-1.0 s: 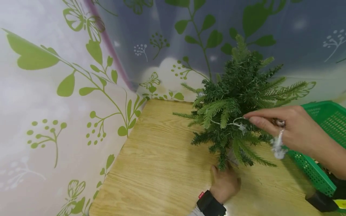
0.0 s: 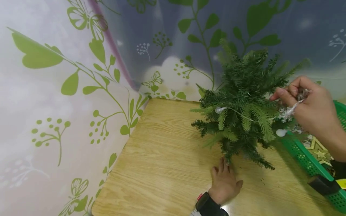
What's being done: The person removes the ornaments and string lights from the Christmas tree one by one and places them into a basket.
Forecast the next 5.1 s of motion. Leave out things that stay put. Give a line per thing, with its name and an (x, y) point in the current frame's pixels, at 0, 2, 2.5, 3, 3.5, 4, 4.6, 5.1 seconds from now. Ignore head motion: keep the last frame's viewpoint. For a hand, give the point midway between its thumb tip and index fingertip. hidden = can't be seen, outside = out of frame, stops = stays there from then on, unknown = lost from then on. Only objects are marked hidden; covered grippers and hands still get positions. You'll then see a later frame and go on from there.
small artificial Christmas tree: (243, 104) (252, 104) (252, 104) (250, 104) stops
string lights with star, snowflake and ball bulbs: (292, 109) (314, 143) (315, 154) (309, 124) (298, 117) (263, 135) (271, 130) (278, 127)
left hand: (234, 168) (214, 153) (217, 116) (208, 114) (207, 116) (208, 120) (211, 120) (217, 117)
right hand: (278, 96) (302, 128) (282, 142) (278, 110) (293, 103) (250, 118) (258, 118) (266, 117)

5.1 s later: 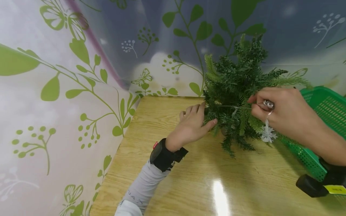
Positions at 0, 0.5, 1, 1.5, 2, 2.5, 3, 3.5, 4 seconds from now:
small artificial Christmas tree: (239, 95) (241, 95) (242, 97) (244, 97) (246, 96) (252, 96) (253, 98) stops
string lights with star, snowflake and ball bulbs: (268, 118) (273, 118) (274, 121) (262, 126) (268, 125) (276, 127) (268, 125) (283, 126) (286, 131)
left hand: (209, 112) (212, 112) (214, 122) (214, 115) (217, 120) (220, 113) (224, 125) (225, 127) (219, 113)
right hand: (255, 109) (260, 106) (249, 108) (253, 122) (254, 121) (261, 116) (263, 118) (278, 120) (275, 125)

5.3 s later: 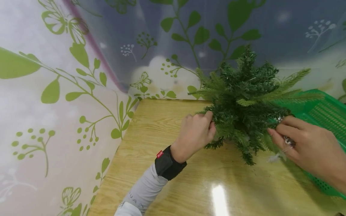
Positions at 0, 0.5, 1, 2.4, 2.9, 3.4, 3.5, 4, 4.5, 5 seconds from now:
string lights with star, snowflake and ball bulbs: (285, 144) (258, 183) (258, 174) (280, 155) (267, 158) (256, 161) (257, 162) (259, 162) (251, 167) (255, 153)
left hand: (209, 122) (207, 121) (206, 118) (206, 117) (209, 117) (225, 125) (224, 125) (224, 125) (219, 125) (217, 127)
right hand: (269, 139) (237, 171) (246, 165) (264, 146) unknown

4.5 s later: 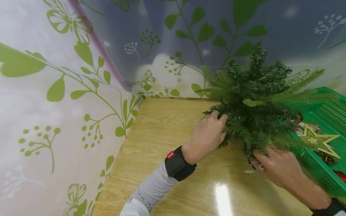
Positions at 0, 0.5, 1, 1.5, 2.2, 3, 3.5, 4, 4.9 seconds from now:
string lights with star, snowflake and ball bulbs: (256, 166) (260, 153) (265, 155) (269, 158) (259, 151) (257, 159) stops
left hand: (223, 124) (222, 126) (237, 136) (236, 133) (236, 135) (232, 133) (233, 132) (232, 130) (230, 129)
right hand: (250, 155) (253, 145) (251, 158) (251, 158) (249, 142) (250, 144) unknown

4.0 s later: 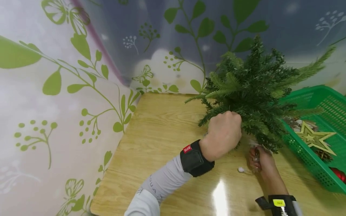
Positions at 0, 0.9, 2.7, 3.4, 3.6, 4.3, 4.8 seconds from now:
string lights with star, snowflake and ball bulbs: (254, 156) (253, 157) (242, 153) (238, 158) (237, 159) (236, 163) (236, 163)
left hand: (231, 127) (229, 125) (228, 122) (248, 133) (238, 117) (200, 107) (199, 117)
right hand: (249, 145) (255, 145) (230, 147) unknown

